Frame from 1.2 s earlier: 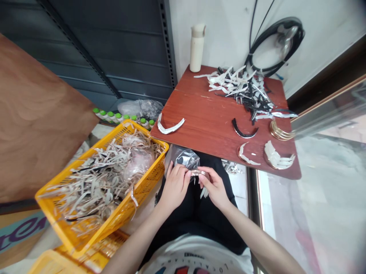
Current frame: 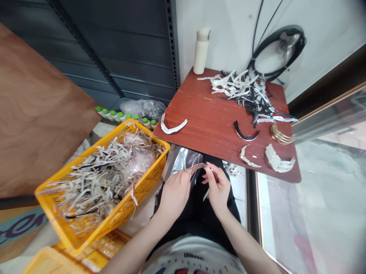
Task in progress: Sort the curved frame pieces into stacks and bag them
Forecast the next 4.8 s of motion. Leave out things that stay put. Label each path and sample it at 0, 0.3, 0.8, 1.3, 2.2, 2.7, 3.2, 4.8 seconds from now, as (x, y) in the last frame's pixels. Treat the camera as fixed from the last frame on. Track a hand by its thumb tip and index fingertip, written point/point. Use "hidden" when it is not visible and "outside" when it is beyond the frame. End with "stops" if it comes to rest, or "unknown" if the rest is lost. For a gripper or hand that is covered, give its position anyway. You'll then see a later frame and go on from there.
clear zip bag: (182, 162) (182, 165) (187, 187) (186, 186) (176, 206) (169, 212) (178, 192) (119, 224)
stack of white and gold curved frame pieces: (198, 167) (198, 169) (193, 176) (195, 175) (180, 198) (169, 210) (169, 202) (119, 229)
left hand: (188, 177)/(191, 174) (195, 181)/(199, 178) (187, 181)/(186, 171) (186, 181)/(189, 168) (186, 168)/(187, 172) (180, 177)/(178, 181) (177, 168)/(178, 169) (67, 239)/(72, 241)
right hand: (208, 171)/(205, 164) (199, 175)/(195, 168) (195, 176)/(196, 176) (202, 183)/(201, 173) (186, 187)/(182, 184) (177, 197)/(172, 193) (183, 173)/(181, 170) (163, 195)/(163, 197)

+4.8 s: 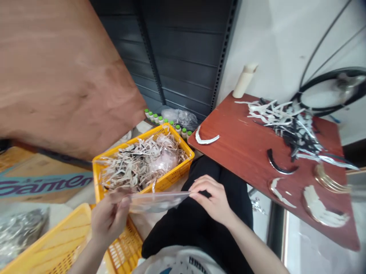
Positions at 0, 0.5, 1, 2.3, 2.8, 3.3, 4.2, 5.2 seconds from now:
clear zip bag: (157, 202) (114, 239) (88, 262) hidden hidden hidden hidden hidden
clear zip bag: hidden hidden hidden hidden (161, 158) (199, 164) (203, 179) (202, 183)
right hand: (193, 193)/(193, 195) (193, 186)/(190, 186) (189, 187)/(187, 185) (190, 185)/(186, 186) (189, 185)/(185, 186) (216, 171)/(212, 171) (223, 191)/(219, 183) (219, 192)/(216, 186)

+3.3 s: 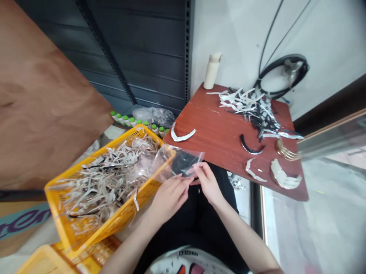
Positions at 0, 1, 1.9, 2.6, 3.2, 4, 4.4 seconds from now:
clear zip bag: (178, 164) (185, 179) (185, 182) (186, 184) (185, 185) (187, 184) (187, 181)
left hand: (184, 189)/(193, 179) (203, 177)/(202, 179) (201, 181)/(201, 184) (201, 185)/(199, 185) (200, 186)/(199, 188) stops
right hand: (196, 167)/(193, 168) (206, 185)/(202, 178) (203, 187)/(200, 182) (205, 188)/(199, 184) (203, 189)/(198, 186) (205, 187)/(203, 188) (203, 185)/(202, 179)

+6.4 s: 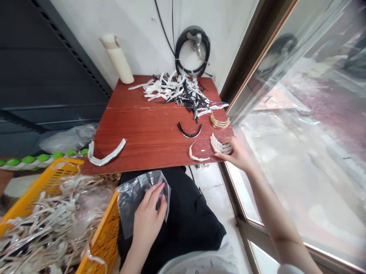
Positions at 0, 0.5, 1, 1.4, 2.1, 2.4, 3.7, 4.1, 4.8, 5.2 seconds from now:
clear zip bag: (139, 198) (140, 197) (141, 195) (139, 195) (142, 200) (145, 201) (161, 238) (157, 232) (149, 215) (116, 208)
stack of white curved frame pieces: (220, 147) (219, 147) (219, 147) (220, 147) (171, 211) (173, 212) (170, 218) (153, 232) (141, 221) (89, 242)
left hand: (163, 197)/(165, 184) (164, 195)/(165, 183) (164, 194)/(166, 182) (164, 194)/(165, 183) (164, 205)/(168, 188) (166, 215)/(175, 193) (172, 202)/(173, 204) (177, 197)/(178, 201) (149, 192)/(156, 194) (105, 196)/(115, 188)
right hand: (216, 154)/(223, 146) (219, 152)/(221, 153) (220, 150)/(221, 146) (219, 153)/(221, 152) (179, 216)/(183, 211) (179, 214)/(184, 211) (180, 222)/(177, 218) (173, 228)/(166, 229) (165, 199)/(165, 197) (127, 193)/(128, 190)

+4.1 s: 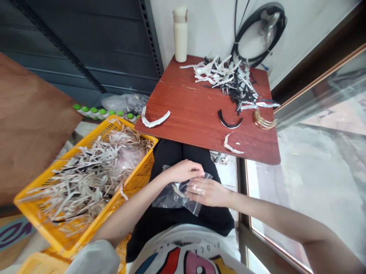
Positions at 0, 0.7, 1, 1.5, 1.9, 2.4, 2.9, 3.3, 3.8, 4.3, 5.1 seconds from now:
clear zip bag: (180, 193) (183, 176) (172, 155) (153, 133) (151, 137) (142, 130) (156, 125) (147, 140) (149, 138) (154, 143) (154, 130)
stack of white curved frame pieces: (180, 191) (183, 176) (170, 164) (150, 149) (148, 155) (148, 151) (164, 150) (158, 167) (167, 159) (163, 158) (166, 138)
left hand: (204, 173)/(203, 178) (189, 158)/(191, 163) (168, 143)/(172, 141) (144, 111)/(151, 115) (138, 107)/(146, 120) (109, 101)/(119, 123) unknown
right hand: (193, 197)/(187, 196) (199, 169)/(198, 168) (185, 147)/(183, 146) (153, 115)/(154, 97) (143, 105)/(149, 112) (161, 106)/(161, 112) (209, 107)/(200, 105) (166, 150)/(168, 143) (171, 139)/(172, 132) (166, 139)/(166, 134) (177, 125)/(177, 124)

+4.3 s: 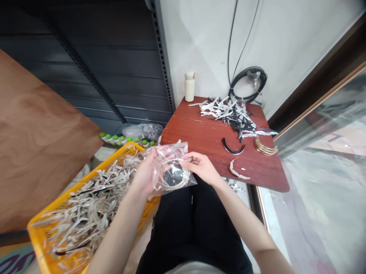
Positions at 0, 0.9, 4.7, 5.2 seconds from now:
clear zip bag: (170, 168) (172, 157) hidden hidden
stack of white curved frame pieces: (177, 181) (181, 163) hidden hidden
thin white curved frame piece: (234, 173) (234, 173) (234, 173) (253, 172)
left hand: (157, 147)/(168, 146) (181, 174)/(182, 176) (214, 170)/(219, 164) (254, 177)/(256, 180)
right hand: (181, 164)/(180, 160) (190, 153)/(190, 152) unknown

